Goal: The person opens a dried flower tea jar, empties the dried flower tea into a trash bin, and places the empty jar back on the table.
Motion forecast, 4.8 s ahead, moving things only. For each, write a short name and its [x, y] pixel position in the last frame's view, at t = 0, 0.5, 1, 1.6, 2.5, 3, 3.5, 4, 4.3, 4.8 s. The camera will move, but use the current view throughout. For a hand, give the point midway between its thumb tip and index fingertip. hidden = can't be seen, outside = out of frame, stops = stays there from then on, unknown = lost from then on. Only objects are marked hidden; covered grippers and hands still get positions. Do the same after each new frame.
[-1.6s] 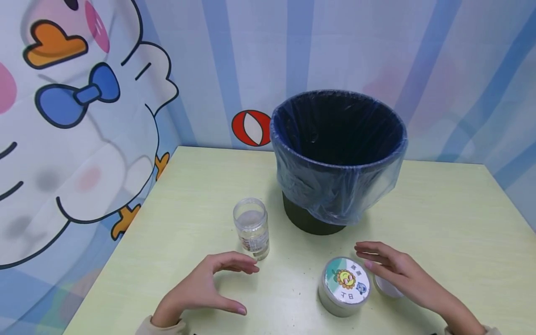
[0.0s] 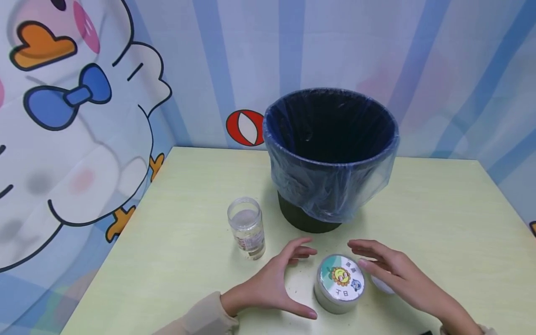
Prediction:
clear plastic jar of dried flower tea: [338, 288] [338, 288] [338, 288] [338, 288] [336, 287] [335, 285] [334, 278] [335, 269] [333, 263] [333, 255]
jar lid with sunflower label: [341, 278] [341, 278] [341, 278] [341, 279] [339, 279] [339, 278] [341, 272] [344, 263] [344, 258] [345, 249]
left hand: [309, 265] [321, 265] [328, 267] [335, 273] [334, 274] [333, 272] [333, 267] [333, 258] [332, 254] [332, 246]
right hand: [346, 244] [337, 255] [329, 267] [325, 274] [322, 273] [321, 272] [323, 268] [325, 260] [325, 255] [326, 247]

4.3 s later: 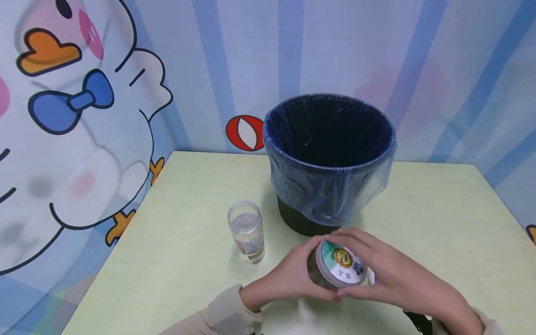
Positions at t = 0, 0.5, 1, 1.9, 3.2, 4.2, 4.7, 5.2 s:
clear plastic jar of dried flower tea: [332, 266] [332, 258] [330, 248] [326, 231] [326, 228] [324, 228] [323, 226] [322, 222]
jar lid with sunflower label: [343, 261] [344, 252] [343, 241] [340, 225] [339, 223] [336, 224] [335, 222] [335, 218]
left hand: [332, 257] [331, 248] [329, 237] [325, 224] [325, 218] [323, 223] [321, 218] [323, 216]
right hand: [325, 258] [326, 249] [325, 240] [321, 225] [319, 223] [316, 228] [314, 220] [315, 212]

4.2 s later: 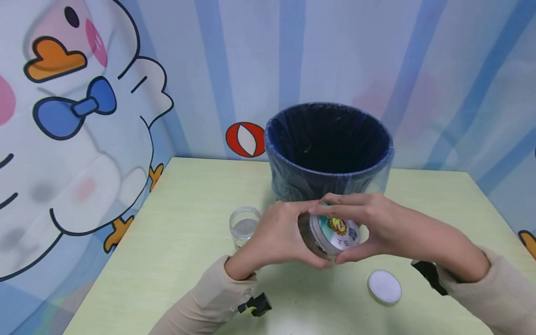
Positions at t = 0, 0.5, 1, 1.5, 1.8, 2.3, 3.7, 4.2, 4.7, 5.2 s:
clear plastic jar of dried flower tea: [325, 232] [324, 230] [323, 226] [320, 232] [318, 236] [320, 244] [323, 238] [320, 233] [319, 236] [318, 239]
jar lid with sunflower label: [338, 228] [336, 226] [336, 222] [332, 227] [331, 233] [332, 240] [339, 235] [337, 229] [337, 233] [337, 237]
left hand: [323, 227] [322, 223] [323, 221] [319, 224] [318, 230] [318, 237] [321, 232] stops
right hand: [318, 232] [315, 225] [316, 216] [313, 223] [311, 228] [311, 236] [314, 230] [313, 225] [314, 231] [316, 239]

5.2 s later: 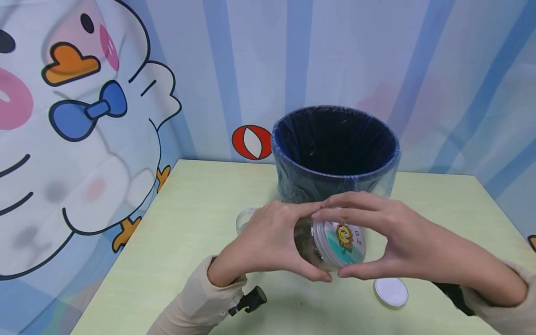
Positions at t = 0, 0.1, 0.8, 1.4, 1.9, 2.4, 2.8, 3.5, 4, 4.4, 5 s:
right hand: [323, 240] [323, 241] [318, 228] [321, 237] [321, 239] [322, 229] [324, 244] [324, 224] [324, 235] [324, 223] [324, 232]

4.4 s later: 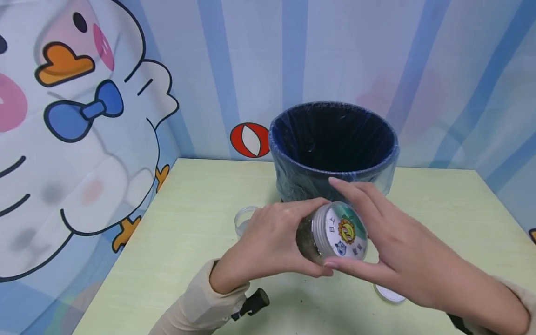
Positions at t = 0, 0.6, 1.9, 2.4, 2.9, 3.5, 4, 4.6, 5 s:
clear plastic jar of dried flower tea: [325, 234] [329, 239] [325, 238] [322, 236] [319, 237] [316, 235] stops
jar lid with sunflower label: [345, 233] [349, 237] [355, 237] [369, 237] [379, 241] [366, 263] [360, 276] [352, 292] [350, 296]
right hand: [322, 221] [322, 230] [328, 242] [344, 240] [356, 240] [343, 258] [337, 271] [332, 287] [331, 293]

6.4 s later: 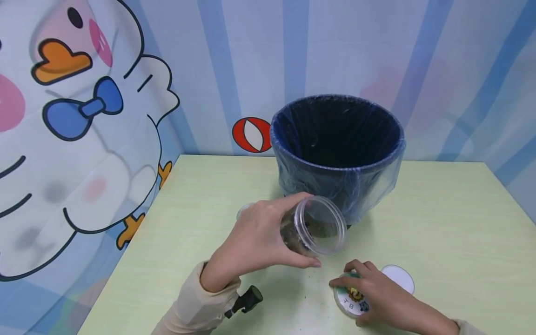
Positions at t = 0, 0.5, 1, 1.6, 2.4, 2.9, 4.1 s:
clear plastic jar of dried flower tea: [312, 226] [306, 219] [299, 211] [292, 202] [286, 194] [287, 194] [277, 184]
left hand: [312, 225] [307, 219] [301, 211] [296, 203] [290, 195] [291, 195] [283, 185]
right hand: [335, 294] [332, 289] [342, 275] [374, 232] [399, 171] [393, 137] [383, 118]

